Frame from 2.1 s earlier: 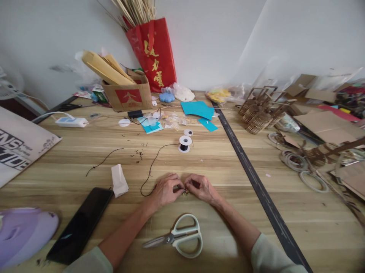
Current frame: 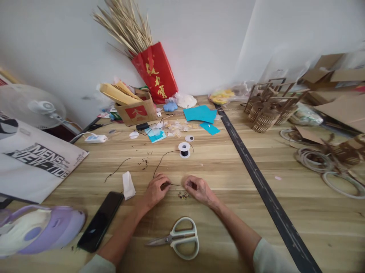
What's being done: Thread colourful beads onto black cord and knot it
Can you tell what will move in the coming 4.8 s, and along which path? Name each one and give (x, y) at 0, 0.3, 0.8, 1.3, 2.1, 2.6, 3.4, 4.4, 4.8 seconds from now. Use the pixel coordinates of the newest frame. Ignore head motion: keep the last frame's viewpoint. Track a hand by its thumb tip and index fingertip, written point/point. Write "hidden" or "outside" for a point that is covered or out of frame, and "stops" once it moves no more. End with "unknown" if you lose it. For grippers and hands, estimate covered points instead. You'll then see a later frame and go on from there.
black cord: (154, 174) (155, 172) (154, 174) (154, 172) (152, 176) (151, 178) (151, 179) (149, 183) (148, 182)
left hand: (170, 184)/(171, 186) (162, 186)/(163, 180) (162, 196)/(162, 179) unknown

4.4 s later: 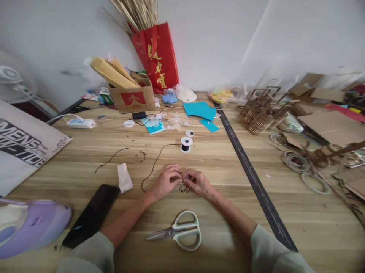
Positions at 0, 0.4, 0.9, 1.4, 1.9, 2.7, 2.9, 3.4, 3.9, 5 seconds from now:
right hand: (183, 181)/(184, 182) (183, 181)/(184, 183) (178, 192)/(177, 188) (179, 189)/(179, 191) (181, 189)/(181, 190) (182, 189)/(181, 190) (182, 189)/(181, 190) (184, 183)/(182, 184) stops

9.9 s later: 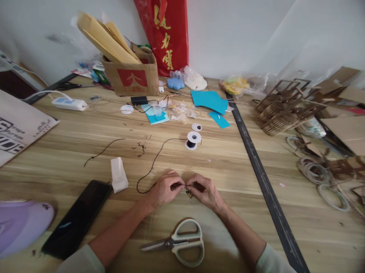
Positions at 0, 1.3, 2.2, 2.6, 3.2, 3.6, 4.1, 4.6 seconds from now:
small bead: (186, 186) (186, 185) (185, 186) (185, 185) (184, 185) (178, 186) hidden hidden
left hand: (184, 186)/(185, 188) (184, 185)/(185, 188) (182, 186)/(183, 187) (182, 187)/(184, 186) (181, 184)/(183, 186) (169, 182)/(183, 172) (173, 180)/(182, 180) (185, 187)/(186, 186)

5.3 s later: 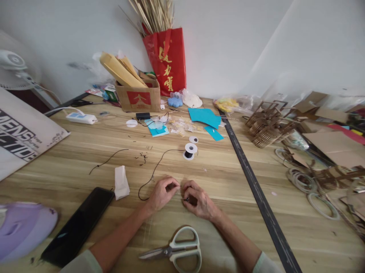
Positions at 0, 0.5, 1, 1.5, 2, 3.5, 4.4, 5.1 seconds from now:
left hand: (178, 187)/(179, 189) (174, 180)/(174, 182) (179, 188)/(180, 191) stops
right hand: (185, 202)/(186, 202) (184, 202)/(183, 203) (186, 194)/(185, 196) (186, 191)/(187, 192) stops

